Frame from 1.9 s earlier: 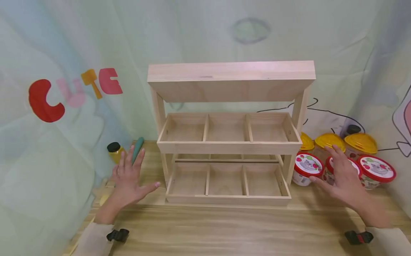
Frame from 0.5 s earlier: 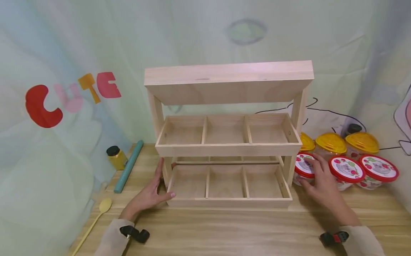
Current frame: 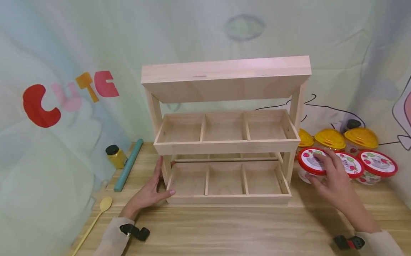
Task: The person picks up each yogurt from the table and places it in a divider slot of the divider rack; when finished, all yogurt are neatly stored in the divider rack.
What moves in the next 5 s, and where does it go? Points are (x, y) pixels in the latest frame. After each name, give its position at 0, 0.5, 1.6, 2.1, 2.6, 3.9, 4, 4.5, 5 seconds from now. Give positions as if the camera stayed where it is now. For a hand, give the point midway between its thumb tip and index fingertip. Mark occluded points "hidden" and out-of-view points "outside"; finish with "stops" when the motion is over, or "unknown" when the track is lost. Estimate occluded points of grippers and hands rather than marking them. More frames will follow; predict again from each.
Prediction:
red-lidded strawberry yogurt cup: (313, 165) (322, 170) (290, 176) (273, 176) (259, 175) (219, 175) (217, 173) (201, 172) (192, 171)
right hand: (301, 166) (309, 170) (277, 178) (260, 178) (248, 176) (209, 176) (208, 176) (193, 174) (185, 172)

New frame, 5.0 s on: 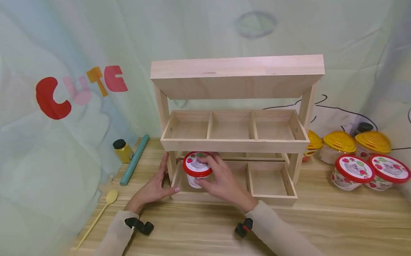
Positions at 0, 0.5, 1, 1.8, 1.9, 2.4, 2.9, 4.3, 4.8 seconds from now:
right hand: (190, 170) (186, 175) (188, 178) (223, 177) (229, 177) (261, 179) (301, 170) (332, 165) (331, 166)

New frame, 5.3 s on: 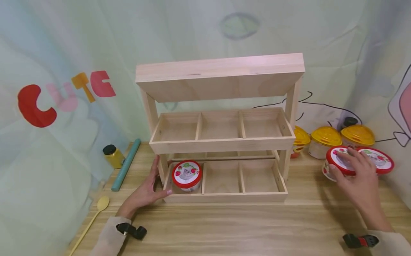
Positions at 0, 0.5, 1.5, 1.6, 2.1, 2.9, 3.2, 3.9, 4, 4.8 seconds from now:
red-lidded strawberry yogurt cup: (340, 164) (334, 163) (287, 174) (281, 174) (255, 172) (229, 169) (222, 171) (220, 175) stops
right hand: (325, 160) (318, 159) (274, 174) (268, 173) (243, 170) (216, 168) (210, 172) (207, 179) (210, 178) (242, 177)

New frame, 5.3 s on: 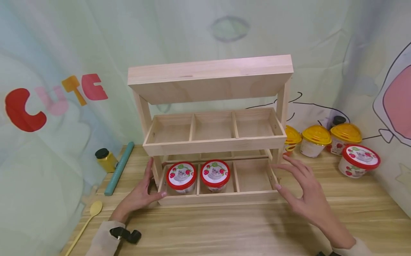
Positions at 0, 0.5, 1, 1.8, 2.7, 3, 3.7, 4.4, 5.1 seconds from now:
red-lidded strawberry yogurt cup: (358, 161) (358, 161) (358, 161) (356, 159) (356, 160) (356, 158) (349, 156) (329, 158) (298, 167)
right hand: (266, 176) (294, 166) (327, 157) (348, 150) (343, 154) (344, 151) (335, 150) (314, 156) (284, 168)

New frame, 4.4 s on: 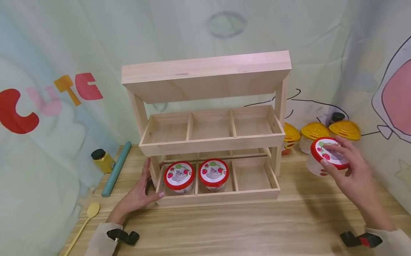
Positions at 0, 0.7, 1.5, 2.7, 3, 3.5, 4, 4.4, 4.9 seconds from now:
red-lidded strawberry yogurt cup: (328, 156) (297, 166) (273, 173) (251, 169) stops
right hand: (313, 154) (283, 166) (261, 172) (239, 167) (238, 170) (238, 169) (255, 168) (273, 162) (279, 147)

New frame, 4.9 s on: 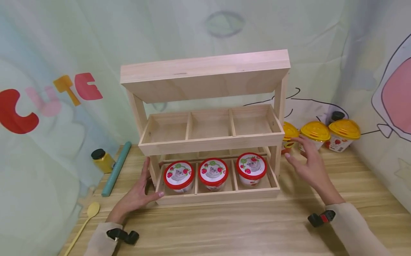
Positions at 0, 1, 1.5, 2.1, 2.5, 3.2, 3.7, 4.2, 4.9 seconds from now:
yellow-lidded yogurt cup: (289, 137) (288, 137) (287, 137) (288, 135) (288, 135) (295, 131) (305, 124) (318, 112) (315, 98)
right hand: (279, 147) (273, 133) (272, 134) (271, 135) (269, 135) (279, 127) (293, 119) (306, 108) (306, 95)

